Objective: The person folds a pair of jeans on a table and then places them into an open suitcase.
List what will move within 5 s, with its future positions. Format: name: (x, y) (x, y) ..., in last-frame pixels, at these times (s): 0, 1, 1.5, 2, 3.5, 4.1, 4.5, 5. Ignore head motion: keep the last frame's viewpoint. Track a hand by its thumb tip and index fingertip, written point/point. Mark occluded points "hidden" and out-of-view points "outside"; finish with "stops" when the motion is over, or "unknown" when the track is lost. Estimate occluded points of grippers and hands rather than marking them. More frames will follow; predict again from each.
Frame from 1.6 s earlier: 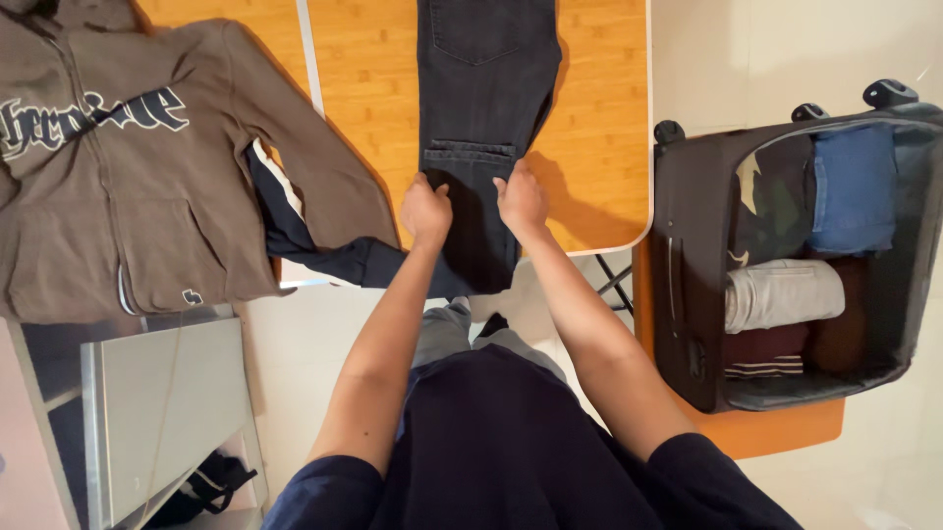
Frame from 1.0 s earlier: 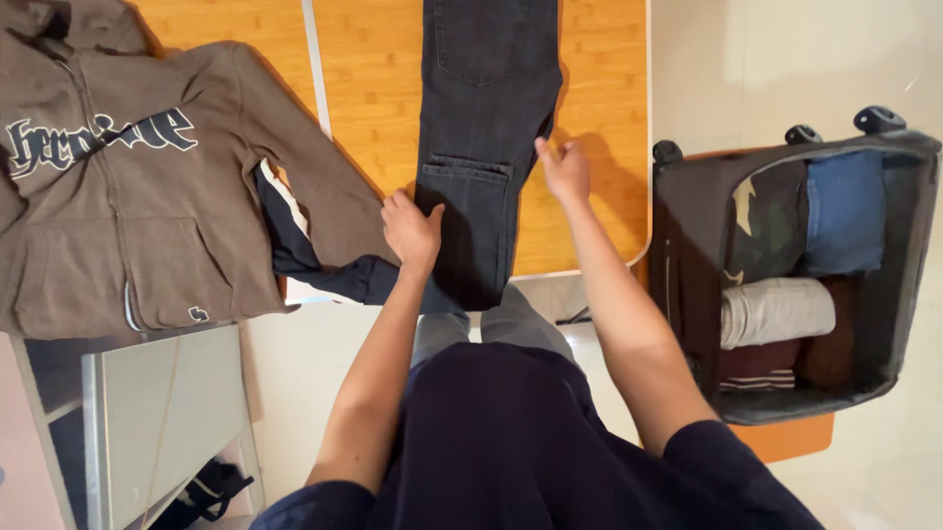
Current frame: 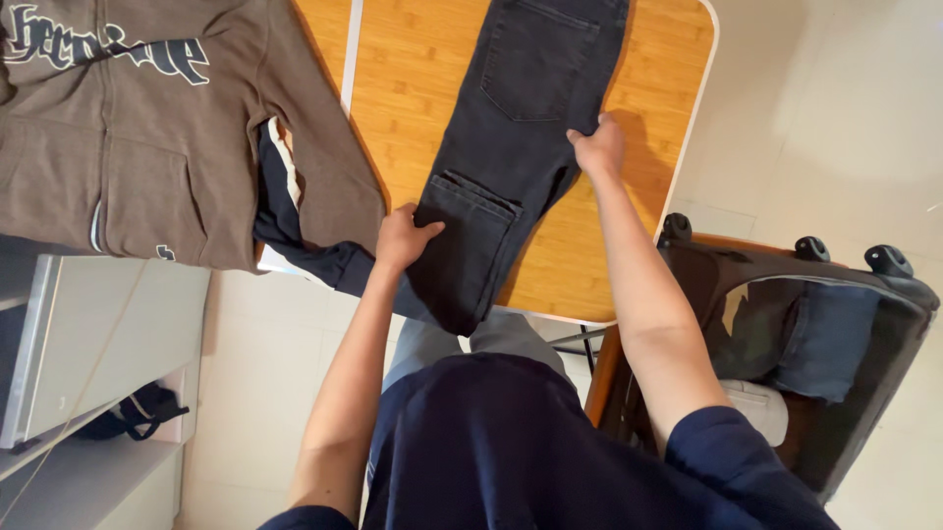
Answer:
black jeans: (513, 141) (533, 134) (512, 131) (508, 131) stops
left hand: (439, 225)/(416, 212) (391, 160)/(365, 142) (315, 182)/(314, 176) (302, 182)/(323, 181) (508, 214)/(519, 191) (501, 188)/(503, 173) (487, 209)/(500, 190) (466, 192)/(468, 183)
right hand: (570, 133)/(599, 119) (589, 158)/(600, 158) (585, 153)/(591, 156) (582, 153)/(590, 153) (557, 196)/(543, 182) (548, 161)/(545, 158) (550, 161)/(542, 158) (537, 174)/(535, 162)

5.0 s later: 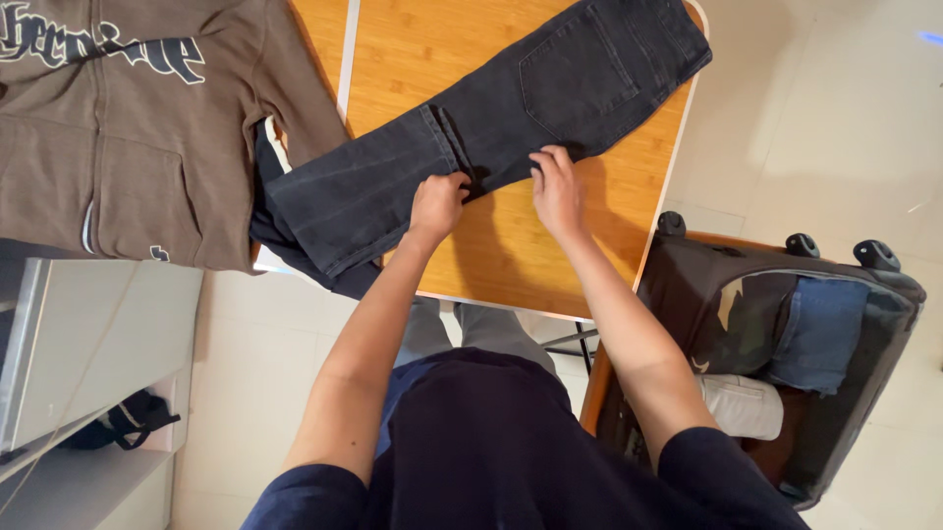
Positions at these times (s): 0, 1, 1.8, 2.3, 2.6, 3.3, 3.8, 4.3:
black jeans: (498, 128) (495, 123) (492, 117) (496, 115) (497, 117) (500, 134) (481, 146) (484, 149)
left hand: (463, 190)/(466, 180) (452, 211)/(484, 185) (466, 200)/(492, 176) (466, 196)/(491, 177) (475, 207)/(497, 183) (475, 230)/(498, 205) (375, 280)/(392, 256) (397, 300)/(405, 265)
right hand: (534, 170)/(533, 159) (514, 172)/(544, 140) (536, 163)/(529, 126) (546, 143)/(565, 143) (549, 143)/(571, 144) (546, 172)/(574, 150) (529, 188)/(550, 153) (503, 213)/(522, 181)

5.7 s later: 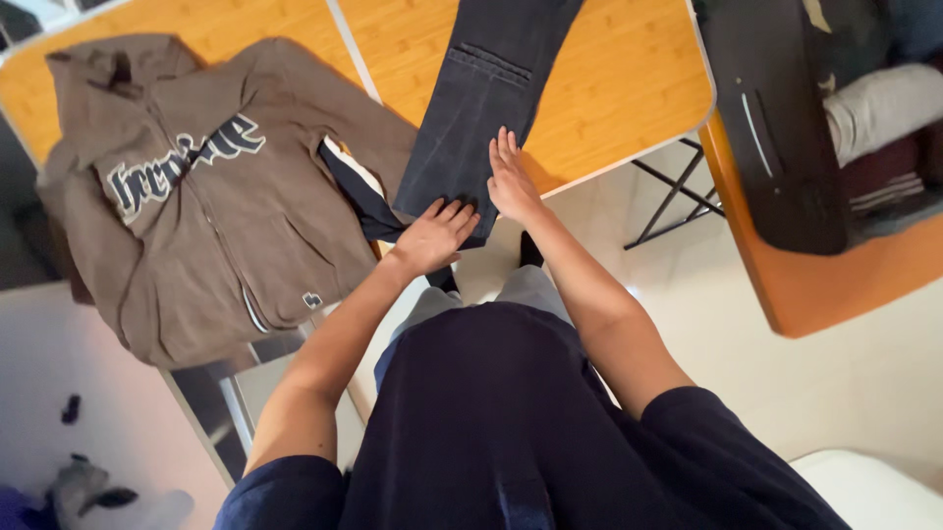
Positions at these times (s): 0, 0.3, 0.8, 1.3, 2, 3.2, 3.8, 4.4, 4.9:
black jeans: (495, 52) (494, 49) (494, 57) (494, 57) (505, 58) (506, 55) (514, 65) (527, 69) (530, 65)
left hand: (453, 256)/(473, 217) (463, 235)/(475, 216) (476, 213)/(476, 203) (425, 209)/(429, 205) (429, 207)/(438, 206) (429, 191)/(449, 173) (458, 206)/(471, 195) (487, 195)/(485, 182) (495, 200)/(506, 176)
right hand: (495, 179)/(494, 141) (494, 185)/(491, 150) (479, 227)/(477, 180) (472, 221)/(473, 196) (485, 226)/(491, 213) (495, 217)/(496, 185) (523, 214)/(523, 193) (558, 196)/(577, 176) (559, 216)/(554, 182)

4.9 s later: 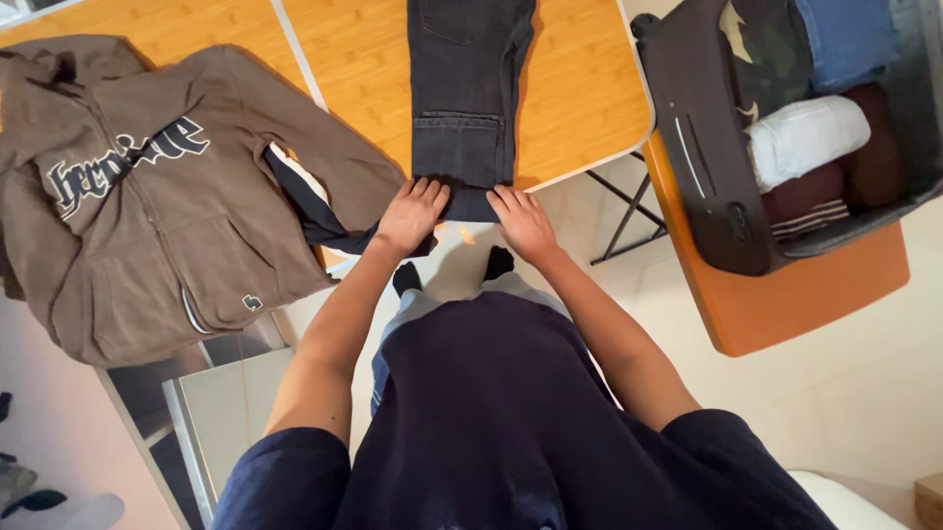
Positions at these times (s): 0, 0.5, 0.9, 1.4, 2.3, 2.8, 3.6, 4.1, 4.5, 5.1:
black jeans: (466, 79) (472, 78) (477, 77) (473, 70) (466, 64) (466, 53) (466, 45) (464, 37) (459, 45) (459, 49)
left hand: (433, 209)/(444, 186) (452, 214)/(455, 196) (460, 183)/(452, 172) (485, 206)/(495, 159) (495, 179)/(507, 143) (487, 183)/(499, 141) (473, 161)/(477, 136) (459, 146)/(477, 118) (467, 154)/(478, 126) (480, 161)/(502, 116)
right hand: (496, 228)/(491, 194) (514, 222)/(505, 189) (519, 188)/(528, 162) (516, 177)/(534, 156) (512, 152)/(509, 135) (512, 180)/(504, 143) (505, 159)/(500, 127) (504, 155)/(498, 113) (503, 153)/(500, 118) (536, 83)/(542, 76)

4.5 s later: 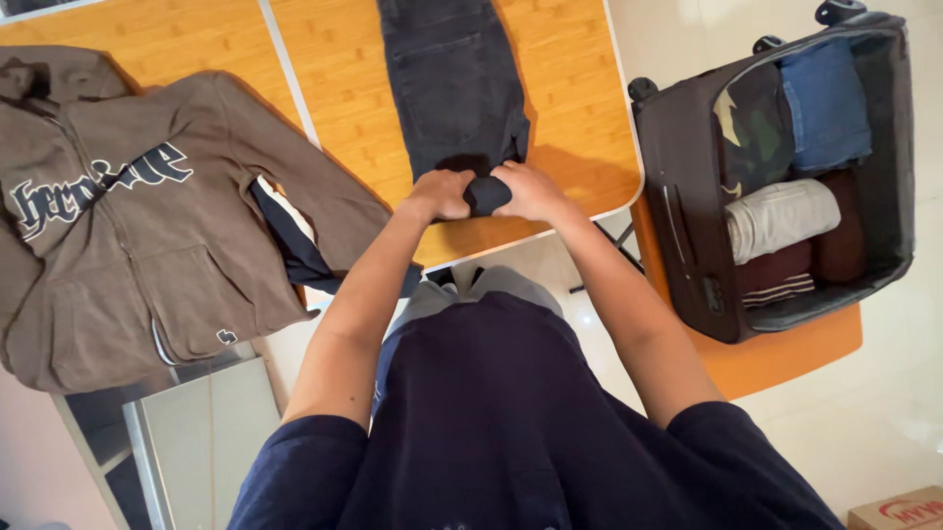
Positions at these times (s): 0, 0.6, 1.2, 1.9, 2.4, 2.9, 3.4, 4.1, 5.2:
black jeans: (460, 103) (459, 103) (453, 102) (431, 104) (432, 105) (440, 104) (437, 101) (439, 99) (440, 88)
left hand: (460, 209)/(472, 181) (471, 218)/(497, 177) (487, 219)/(492, 174) (494, 209)/(477, 164) (458, 213)/(459, 175) (462, 207)/(458, 169) (443, 199)/(444, 157) (448, 193)/(434, 155) (438, 166)/(442, 122)
right hand: (495, 212)/(494, 177) (532, 140)/(539, 132) (513, 145)/(500, 137) (515, 208)/(489, 152) (515, 203)/(499, 158) (515, 195)/(488, 149) (508, 175)/(488, 152) (494, 180)/(467, 133) (483, 168)/(463, 109)

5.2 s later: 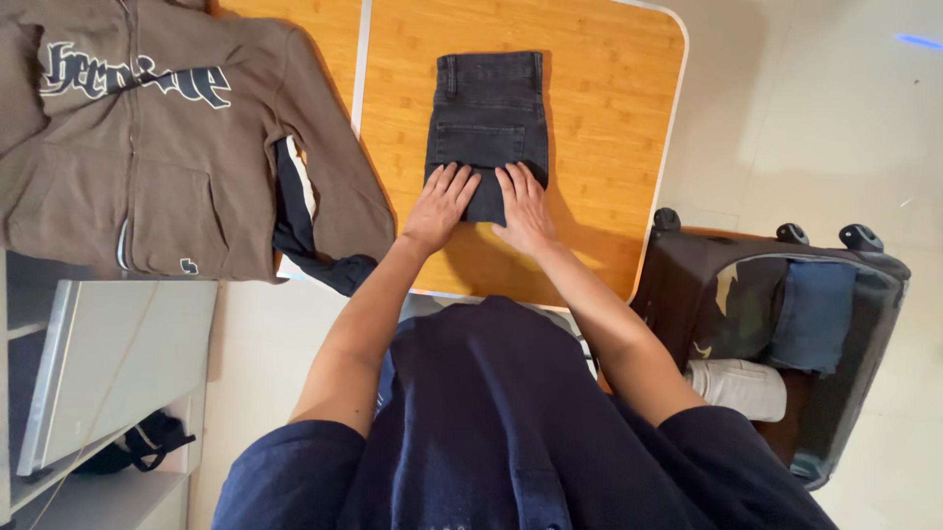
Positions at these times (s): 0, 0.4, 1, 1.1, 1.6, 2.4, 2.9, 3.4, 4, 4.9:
black jeans: (488, 141) (488, 140) (493, 164) (492, 174) (487, 175) (494, 170) (490, 163) (493, 171) (486, 176) (487, 200)
left hand: (454, 208)/(475, 172) (456, 205)/(475, 170) (452, 225)/(476, 189) (452, 233)/(475, 197) (454, 224)/(447, 191) (457, 186)/(449, 161) (458, 212)/(473, 171) (461, 204)/(476, 160) (457, 183)/(440, 181) (473, 193)/(482, 186)
right hand: (494, 226)/(500, 168) (494, 227)/(498, 171) (504, 245)/(507, 194) (506, 250)/(512, 197) (513, 228)/(520, 195) (520, 185)/(525, 163) (516, 219)/(507, 171) (516, 215)/(506, 164) (500, 205)/(506, 175) (505, 228)/(507, 202)

